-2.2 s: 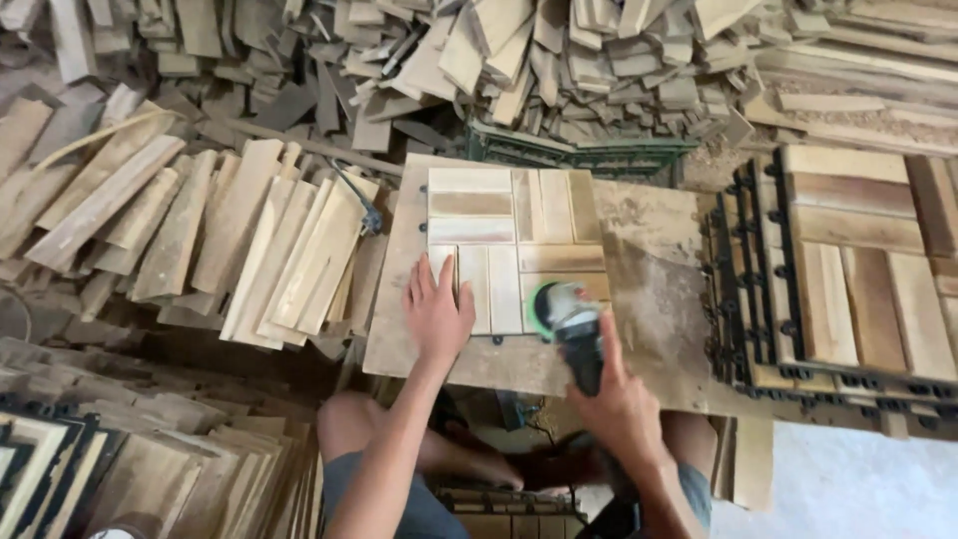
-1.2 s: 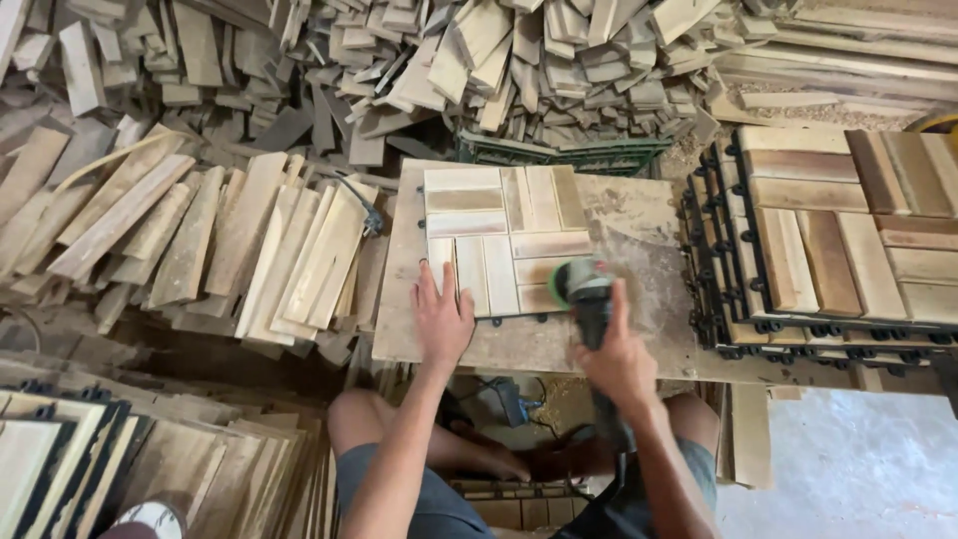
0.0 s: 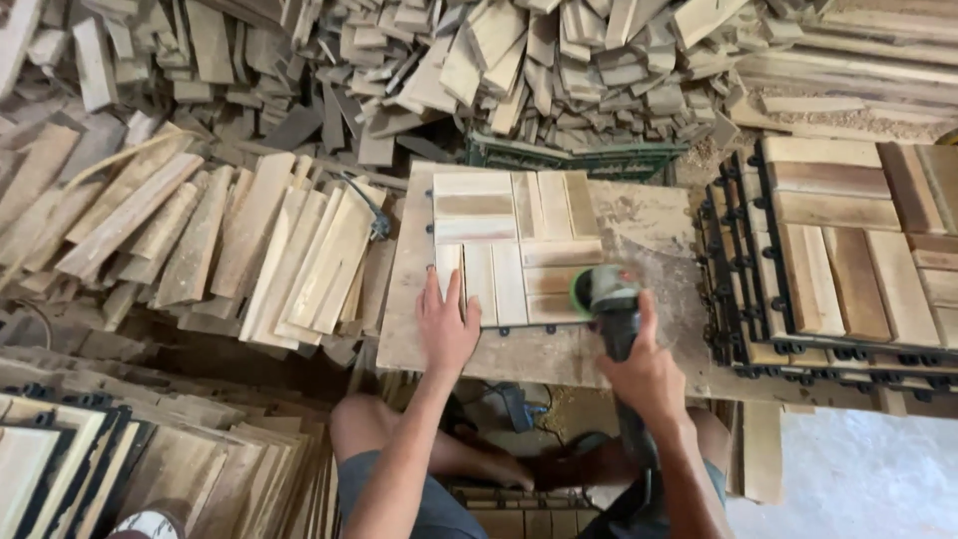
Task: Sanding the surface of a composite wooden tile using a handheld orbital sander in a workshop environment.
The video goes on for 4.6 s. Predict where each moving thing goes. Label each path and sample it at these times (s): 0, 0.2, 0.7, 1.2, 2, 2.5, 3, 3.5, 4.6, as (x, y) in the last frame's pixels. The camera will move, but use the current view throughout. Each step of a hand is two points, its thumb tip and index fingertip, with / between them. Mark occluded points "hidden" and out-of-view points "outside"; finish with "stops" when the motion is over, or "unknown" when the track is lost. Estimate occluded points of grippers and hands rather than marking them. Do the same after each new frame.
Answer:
handheld power sander with green pad: (615, 316) (601, 313) (595, 319) (634, 317) (548, 318) (627, 319) (571, 312) (623, 305) (586, 295)
right hand: (599, 361)/(642, 296) (583, 361)/(629, 297) (578, 369)/(617, 300) (618, 360)/(666, 295) (542, 372)/(570, 297) (616, 363)/(659, 299) (562, 359)/(595, 292) (608, 347)/(650, 283) (572, 340)/(613, 275)

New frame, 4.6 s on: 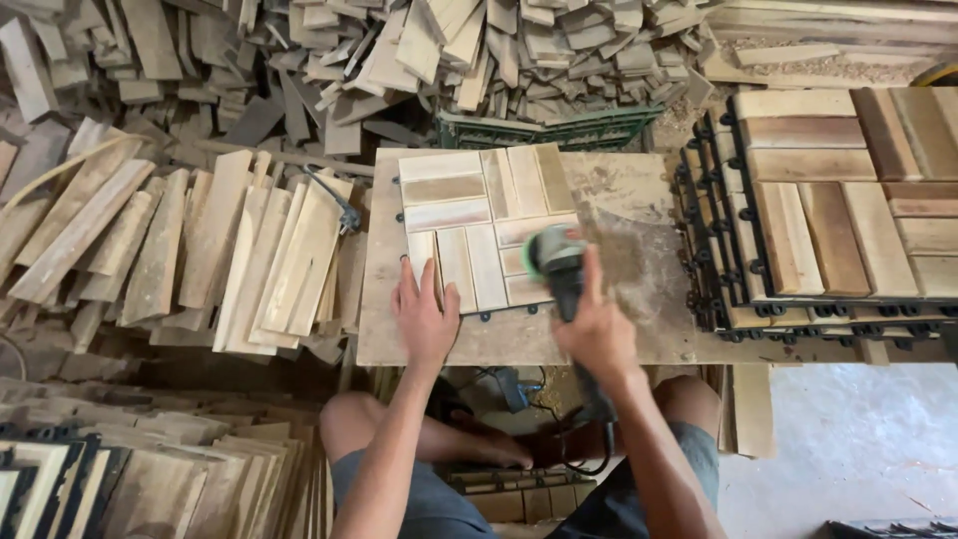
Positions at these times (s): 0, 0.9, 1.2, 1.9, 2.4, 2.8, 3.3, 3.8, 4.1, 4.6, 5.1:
handheld power sander with green pad: (564, 275) (608, 267) (565, 270) (580, 258) (540, 250) (540, 248) (589, 237) (533, 251) (594, 240) (533, 254) (592, 238)
right hand: (553, 323)/(590, 253) (596, 313)/(638, 243) (551, 315)/(588, 247) (564, 301)/(601, 234) (528, 297)/(562, 226) (534, 291)/(562, 221) (573, 278)/(614, 211) (529, 295)/(554, 221) (580, 280)/(619, 215) (529, 300)/(554, 227) (584, 279)/(621, 211)

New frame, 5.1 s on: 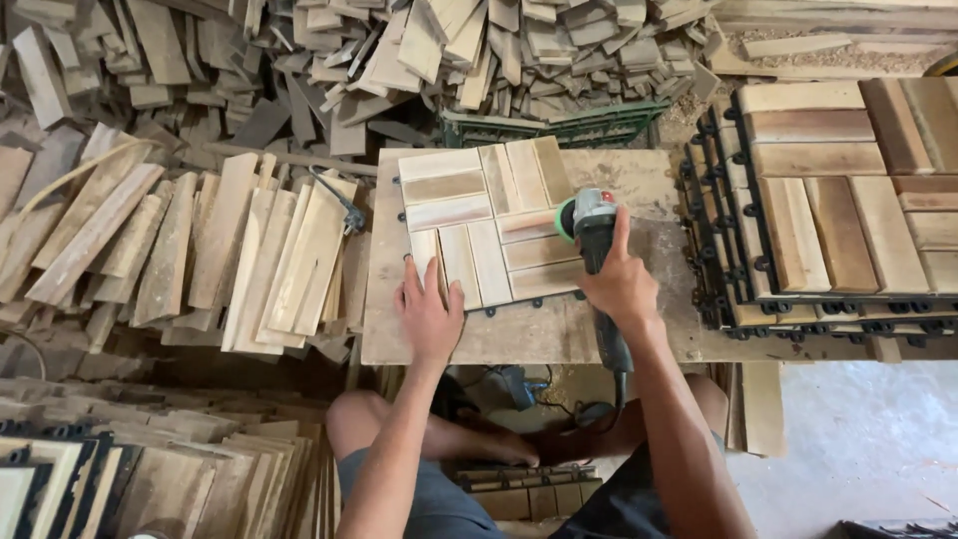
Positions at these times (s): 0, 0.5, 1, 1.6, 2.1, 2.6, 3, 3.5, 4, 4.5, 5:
handheld power sander with green pad: (594, 237) (525, 247) (577, 242) (584, 231) (526, 238) (564, 230) (530, 231) (577, 211) (530, 214) (549, 204) (574, 229)
left hand: (458, 284)/(436, 259) (458, 284)/(435, 259) (458, 284)/(436, 258) (459, 285)/(436, 259) (458, 287)/(435, 262) (459, 286)/(436, 262) (459, 287)/(436, 262) (461, 287)/(437, 262) (462, 288)/(438, 264) (464, 287)/(439, 261) (498, 305)/(444, 262)
right hand: (586, 278)/(624, 209) (527, 293)/(549, 217) (569, 285)/(602, 212) (575, 270)/(607, 207) (528, 281)/(546, 207) (552, 268)/(581, 198) (529, 273)/(551, 198) (566, 249)/(599, 181) (520, 248)/(540, 181) (540, 236)/(571, 173) (565, 262)/(597, 194)

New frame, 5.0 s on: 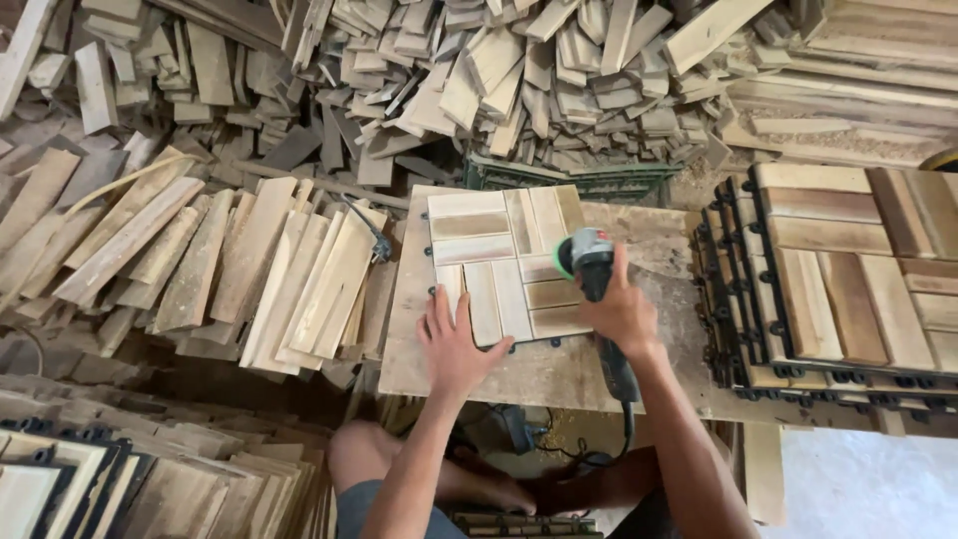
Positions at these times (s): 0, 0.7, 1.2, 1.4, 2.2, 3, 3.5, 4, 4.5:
handheld power sander with green pad: (594, 274) (584, 295) (590, 310) (561, 322) (602, 334) (592, 328) (538, 328) (591, 327) (529, 327)
square slatted wooden deck tile: (516, 262) (515, 262) (511, 271) (508, 285) (504, 298) stops
left hand: (515, 341)/(467, 294) (526, 351)/(469, 299) (513, 360)/(466, 310) (505, 380)/(459, 325) (468, 347)/(424, 309) (462, 339)/(426, 307) (458, 338)/(428, 309) stops
right hand: (583, 305)/(618, 244) (564, 326)/(603, 263) (577, 341)/(613, 278) (549, 357)/(579, 289) (583, 366)/(628, 304) (572, 349)/(605, 297) (531, 361)/(544, 288) (584, 351)/(597, 285) (527, 357)/(528, 288)

